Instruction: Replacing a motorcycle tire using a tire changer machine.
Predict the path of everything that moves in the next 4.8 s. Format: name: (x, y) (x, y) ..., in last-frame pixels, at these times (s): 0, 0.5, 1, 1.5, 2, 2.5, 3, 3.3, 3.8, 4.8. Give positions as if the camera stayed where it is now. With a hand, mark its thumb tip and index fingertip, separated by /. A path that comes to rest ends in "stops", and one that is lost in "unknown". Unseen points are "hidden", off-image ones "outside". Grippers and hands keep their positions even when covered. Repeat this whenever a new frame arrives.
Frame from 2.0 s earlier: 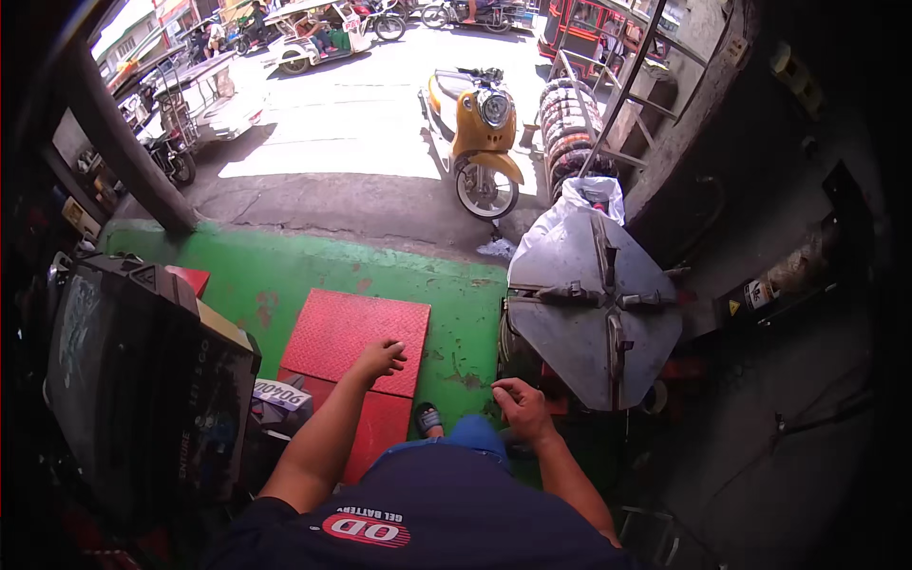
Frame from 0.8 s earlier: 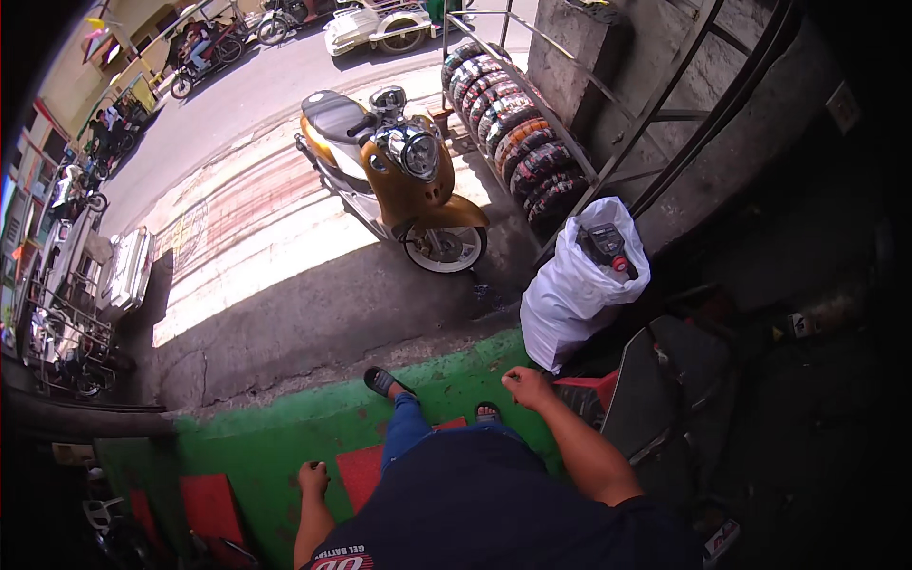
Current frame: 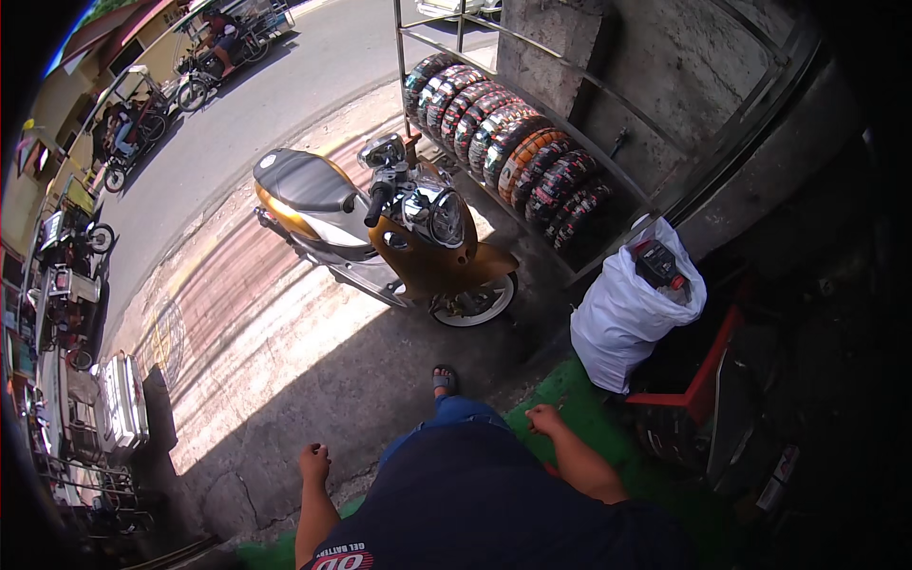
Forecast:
new tire in black and red wrapping: (539, 172) (539, 172) (539, 172) (539, 172) (539, 172) (542, 177) (540, 177) (526, 179) (521, 179) (539, 188)
left hand: (323, 447)/(319, 445) (289, 374)/(286, 376) (294, 274)/(297, 275) (354, 225)/(373, 256) (342, 215)/(368, 255) (345, 207)/(372, 249) (342, 211)/(370, 251) (348, 207)/(374, 245) (347, 205)/(376, 242) (336, 215)/(360, 250)
right hand: (526, 411)/(528, 415) (492, 348)/(492, 352) (440, 408)/(445, 411) (503, 280)/(511, 287) (536, 172)/(548, 178) (540, 159)/(552, 170) (541, 160)/(546, 174) (525, 166)/(531, 169) (531, 156)/(529, 162) (546, 166)/(539, 175)

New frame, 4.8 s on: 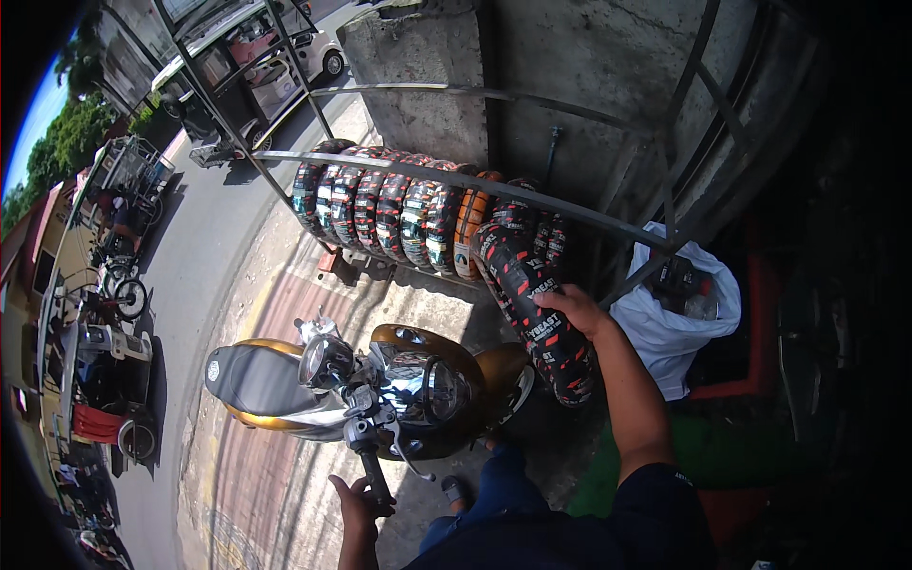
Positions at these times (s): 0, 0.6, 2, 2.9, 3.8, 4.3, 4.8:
new tire in black and red wrapping: (534, 311) (607, 567) outside outside (832, 468) (836, 437) (852, 408)
left hand: (330, 475)/(378, 480) (387, 500)/(376, 507) (724, 446)/(715, 435) (798, 507)/(799, 494) (844, 422)/(842, 415) (853, 407)/(850, 403) (855, 382)/(852, 377)
right hand: (541, 298)/(530, 303) outside/(610, 559) outside outside unknown

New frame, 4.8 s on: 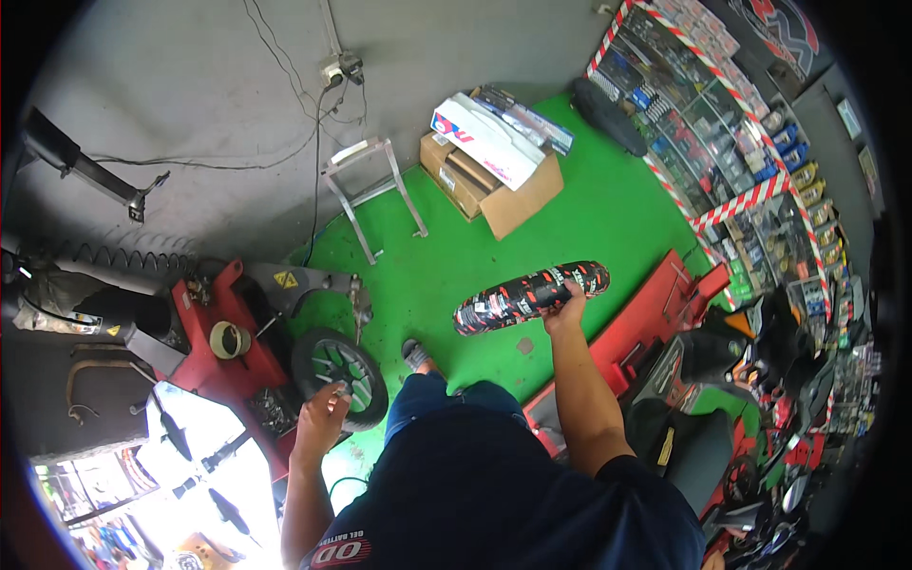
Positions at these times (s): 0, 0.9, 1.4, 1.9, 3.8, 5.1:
new tire in black and red wrapping: (532, 296) (519, 224) (510, 212) (495, 225) stops
blue air hose with metal coupler: hidden hidden hidden hidden (310, 266) (315, 228)
left hand: (346, 401)/(340, 389) (470, 388)/(458, 401) (468, 390)/(461, 402) (431, 454)/(431, 458) (350, 316)/(369, 337) (214, 255)/(206, 257)
right hand: (568, 279)/(561, 284) (534, 195)/(529, 198) (500, 219)/(501, 223) (413, 272)/(409, 268) (310, 278)/(304, 278) (307, 237)/(307, 235)

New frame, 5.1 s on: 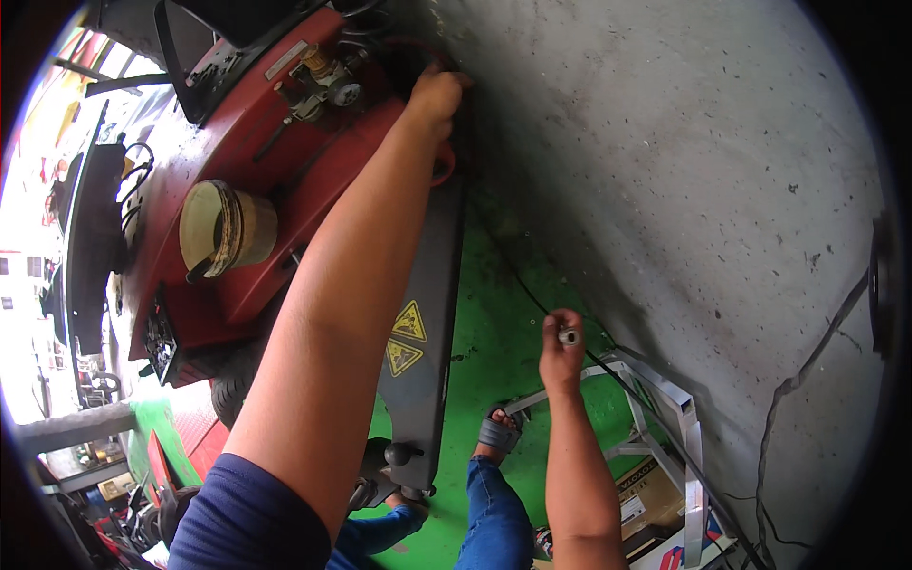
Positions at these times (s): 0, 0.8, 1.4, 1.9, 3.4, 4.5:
red air hose: (425, 54) (495, 155) (526, 184) (530, 192) (521, 188) (509, 136)
blue air hose with metal coupler: (569, 336) (605, 363) (551, 380) (547, 379) (540, 371) (576, 339)
left hand: (471, 77)/(465, 58) (550, 277)/(559, 306) (550, 271)/(546, 307) (546, 291)/(538, 329) (548, 284)/(546, 308) (574, 320)/(518, 287)
right hand: (548, 319)/(556, 312) (601, 360)/(609, 344) (545, 389)/(552, 376) (537, 384)/(545, 374) (532, 374)/(541, 360) (520, 348)/(526, 333)

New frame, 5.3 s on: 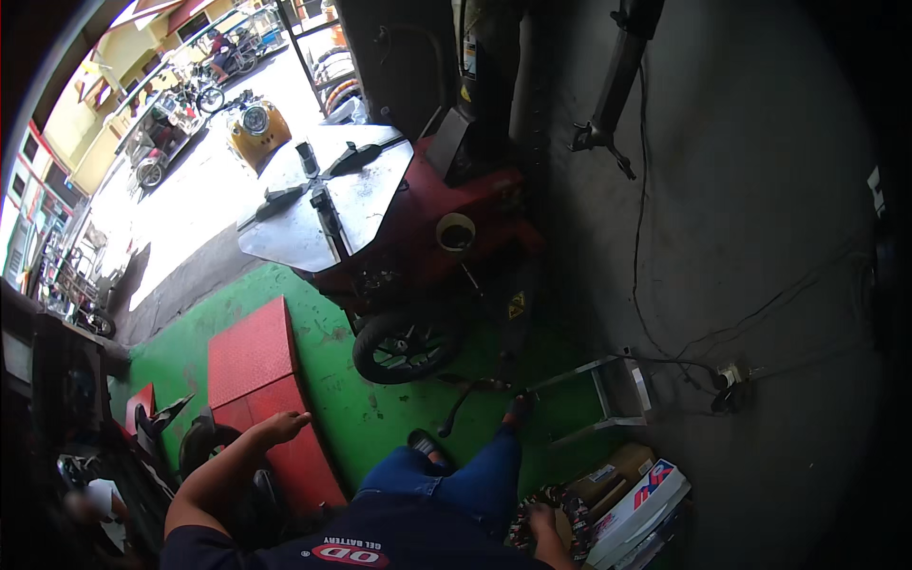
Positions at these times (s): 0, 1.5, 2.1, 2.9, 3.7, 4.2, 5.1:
black motorcycle wheel with tire: (408, 343) (408, 343) (408, 343) (408, 343) (408, 343) (409, 345) (414, 361)
left hand: (314, 415)/(309, 425) (393, 546)/(415, 552) (402, 560)/(428, 554) (396, 564)/(420, 560) (283, 369)/(282, 369) (381, 339)/(371, 329) (398, 357)/(408, 366)
right hand: (528, 503)/(529, 503) (595, 449)/(595, 449) unknown

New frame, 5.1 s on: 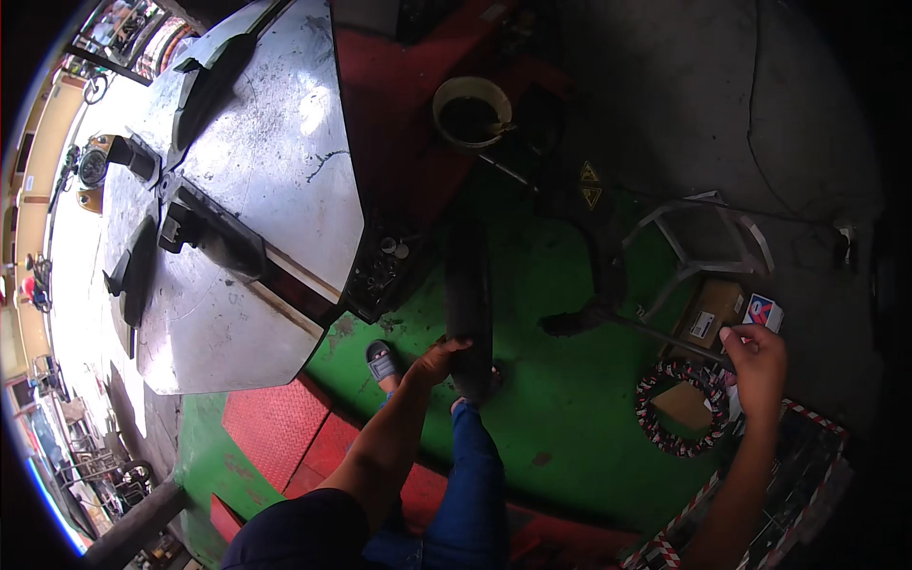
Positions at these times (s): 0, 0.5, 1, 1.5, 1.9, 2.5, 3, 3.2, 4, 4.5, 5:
black motorcycle wheel with tire: (470, 313) (459, 359) (429, 397) (423, 377) (410, 366) (408, 359) (411, 367) (408, 369) (402, 371) stops
bead breaker arm with blade and handle: (601, 305) (609, 298) (599, 305) (608, 301) (611, 300) (595, 308) (594, 309) (593, 306) (579, 301) (564, 301) (541, 299)
left hand: (466, 338)/(477, 333) (472, 374)/(471, 376) (434, 430)/(430, 424) (420, 416)/(418, 410) (409, 405)/(412, 404) (400, 382)/(410, 384) (401, 392)/(411, 396) (399, 397)/(410, 397) (383, 406)/(397, 393) (377, 403)/(390, 391) (371, 413)/(385, 395)
right hand: (730, 329)/(732, 336) (711, 291)/(720, 302) (646, 310)/(665, 314) (653, 311)/(660, 328) (655, 317)/(659, 331) (635, 366)/(640, 360) (690, 372)/(693, 366) (724, 356)/(722, 348) (651, 306)/(641, 332) (643, 309)/(633, 335) (635, 313)/(624, 337)

